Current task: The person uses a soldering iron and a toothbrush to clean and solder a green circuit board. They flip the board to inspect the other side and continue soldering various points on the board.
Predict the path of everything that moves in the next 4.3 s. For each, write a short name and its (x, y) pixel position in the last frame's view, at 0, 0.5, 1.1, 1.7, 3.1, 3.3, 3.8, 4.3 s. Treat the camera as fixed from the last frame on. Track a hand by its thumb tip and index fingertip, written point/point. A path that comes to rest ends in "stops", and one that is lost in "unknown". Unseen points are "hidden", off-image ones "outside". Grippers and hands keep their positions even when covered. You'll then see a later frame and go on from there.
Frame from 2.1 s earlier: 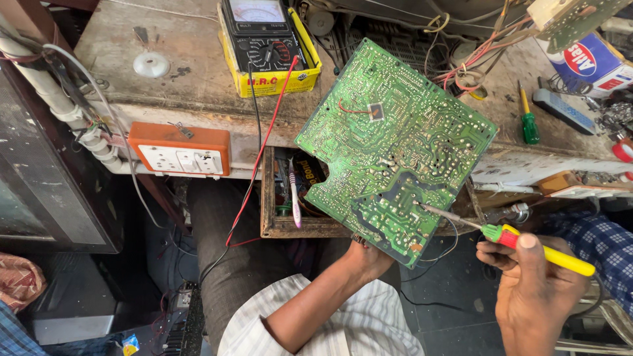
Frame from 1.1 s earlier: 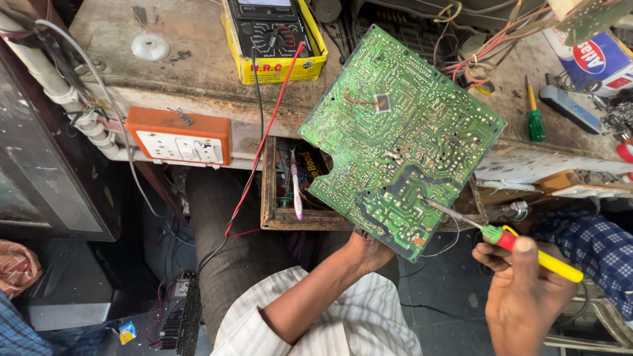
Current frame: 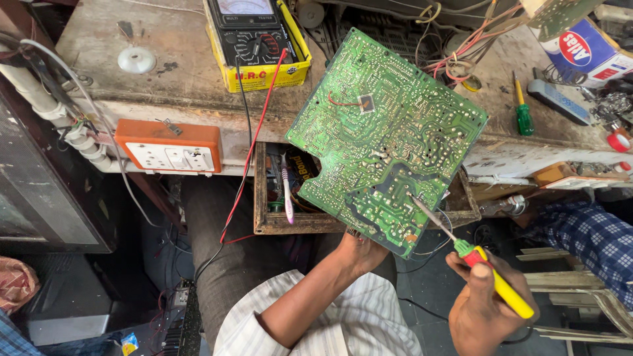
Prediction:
yellow-handled soldering iron: (476, 260) (469, 261) (469, 256) (472, 256) (448, 263) (439, 264) (450, 262) (442, 267)
left hand: (377, 208)/(393, 203) (376, 205)/(394, 202) (372, 201)/(395, 198) (373, 203)/(393, 201) (375, 199)/(401, 196) (375, 198)/(403, 194) (375, 200)/(402, 194) (369, 198)/(399, 194)
right hand: (481, 265)/(479, 260) (479, 263)/(473, 264) (481, 260)/(475, 257) (480, 260)/(474, 260) (444, 275)/(452, 251) (433, 272)/(438, 251) (447, 274)/(451, 252) (432, 277)/(442, 252)

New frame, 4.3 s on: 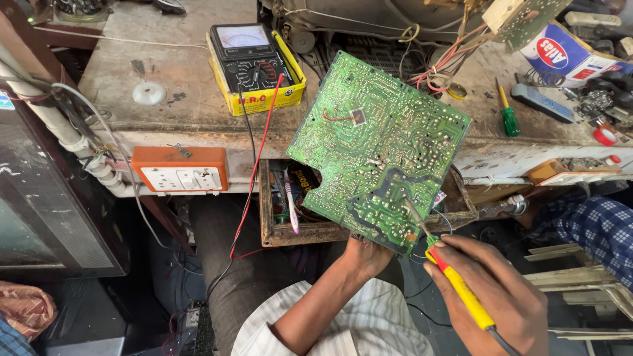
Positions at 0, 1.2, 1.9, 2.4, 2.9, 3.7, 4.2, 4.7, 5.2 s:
green circuit board with brown component side: (378, 152) (372, 156) (370, 157) (369, 157) (372, 158) (346, 164) (371, 153) (394, 142) (389, 146)
yellow-handled soldering iron: (441, 259) (438, 259) (449, 251) (457, 244) (456, 246) hidden hidden hidden (477, 231)
left hand: (370, 205)/(397, 199) (370, 210)/(392, 206) (369, 208)/(388, 203) (368, 209)/(389, 205) (371, 210)/(391, 206) (346, 206)/(377, 202) (217, 343)/(239, 315) (379, 187)/(407, 182) (386, 199)/(406, 192)
right hand: (433, 270)/(440, 245) (431, 269)/(435, 246) (441, 258)/(448, 234) (451, 256)/(457, 234) (453, 257)/(458, 236) unknown

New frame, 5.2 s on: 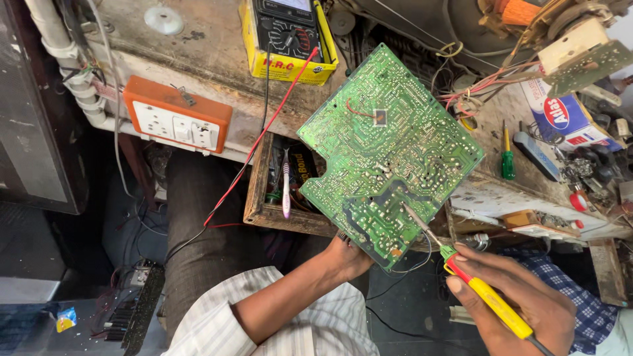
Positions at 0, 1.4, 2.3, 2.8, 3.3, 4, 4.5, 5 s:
yellow-handled soldering iron: (459, 268) (471, 275) (462, 277) (452, 277) stops
right hand: (461, 286)/(464, 263) (462, 284)/(470, 266) (455, 284)/(460, 265) (445, 284)/(450, 265) (448, 284)/(452, 266) (445, 284)/(448, 267) (445, 284)/(450, 266) (449, 284)/(455, 264)

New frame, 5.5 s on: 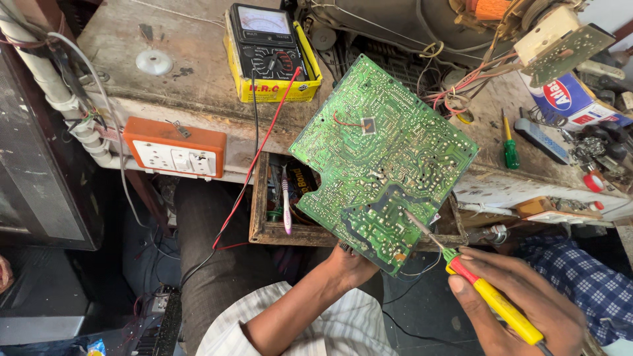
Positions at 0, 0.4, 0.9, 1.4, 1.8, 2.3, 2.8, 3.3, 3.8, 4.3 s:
green circuit board with brown component side: (381, 163) (381, 163) (382, 164) (383, 165) (383, 164) (383, 163) (382, 166) (387, 164) (434, 158) (421, 160)
yellow-handled soldering iron: (463, 270) (458, 265) (455, 262) (460, 265) (466, 271) (465, 272) (496, 278) (424, 259) (459, 256) (418, 261)
large black cylindrical capacitor: hidden hidden hidden hidden hidden hidden hidden hidden (362, 266) (323, 251)
left hand: (370, 219)/(394, 211) (368, 217)/(395, 209) (365, 215)/(396, 207) (362, 224)/(399, 209) (367, 217)/(401, 210) (369, 222)/(399, 214) (369, 218)/(391, 218) (371, 223)/(393, 225) (352, 249)/(367, 248) (311, 245)/(319, 238)
right hand: (457, 280)/(463, 259) (453, 273)/(458, 251) (449, 271)/(453, 249) (455, 275)/(459, 252) (460, 284)/(466, 258) (461, 286)/(467, 263) (489, 295)/(502, 274) (402, 275)/(425, 267) (445, 267)/(457, 252) (388, 273)/(412, 259)

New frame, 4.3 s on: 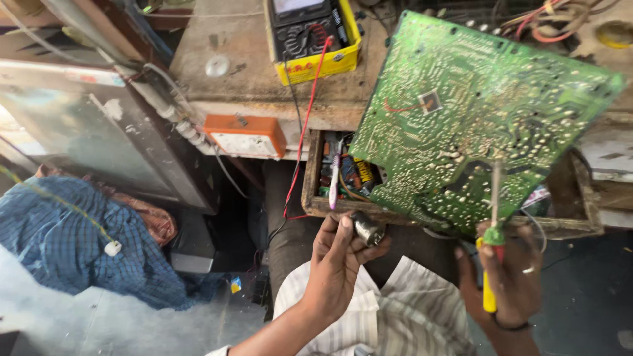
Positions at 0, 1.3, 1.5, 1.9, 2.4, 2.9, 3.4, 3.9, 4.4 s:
yellow-handled soldering iron: (493, 249) hidden hidden outside (584, 275) (560, 263) (557, 253) (565, 264) outside
large black cylindrical capacitor: (368, 228) hidden hidden (603, 81) stops
left hand: (344, 222)/(357, 215) (305, 156)/(296, 152) (252, 110)/(237, 90) (316, 164)/(311, 160) (343, 180)/(335, 180) (342, 181)/(335, 182) (350, 184)/(334, 173) (345, 180)/(331, 175) (323, 156)/(305, 134)

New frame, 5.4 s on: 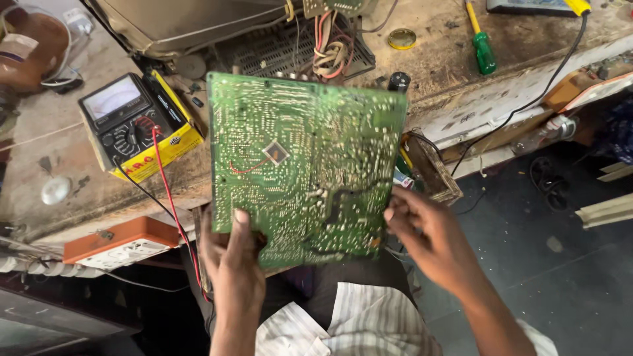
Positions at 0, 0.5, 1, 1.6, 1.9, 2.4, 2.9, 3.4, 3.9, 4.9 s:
green circuit board with brown component side: (307, 170) (211, 179) (281, 170) (272, 199) (289, 193) (296, 196) (286, 194) (273, 194) (266, 199) (284, 197)
thin yellowish screwdriver: hidden hidden hidden hidden hidden hidden hidden hidden (432, 188) (450, 159)
left hand: (239, 215)/(228, 198) (212, 275)/(152, 207) (222, 264)/(198, 212) (263, 292)/(264, 246) (315, 272)/(314, 244) (303, 284)/(303, 247) (335, 263)/(339, 246) (344, 268)/(346, 235) (344, 275)/(347, 239) (333, 280)/(348, 232)
right hand: (386, 218)/(377, 196) (249, 278)/(239, 232) (281, 253)/(277, 249) (371, 267)/(365, 254) (391, 283)/(384, 266) (410, 181)/(407, 151) (422, 225)/(410, 219) (421, 220)/(420, 208) (438, 199)/(445, 192) (459, 192)/(446, 194)

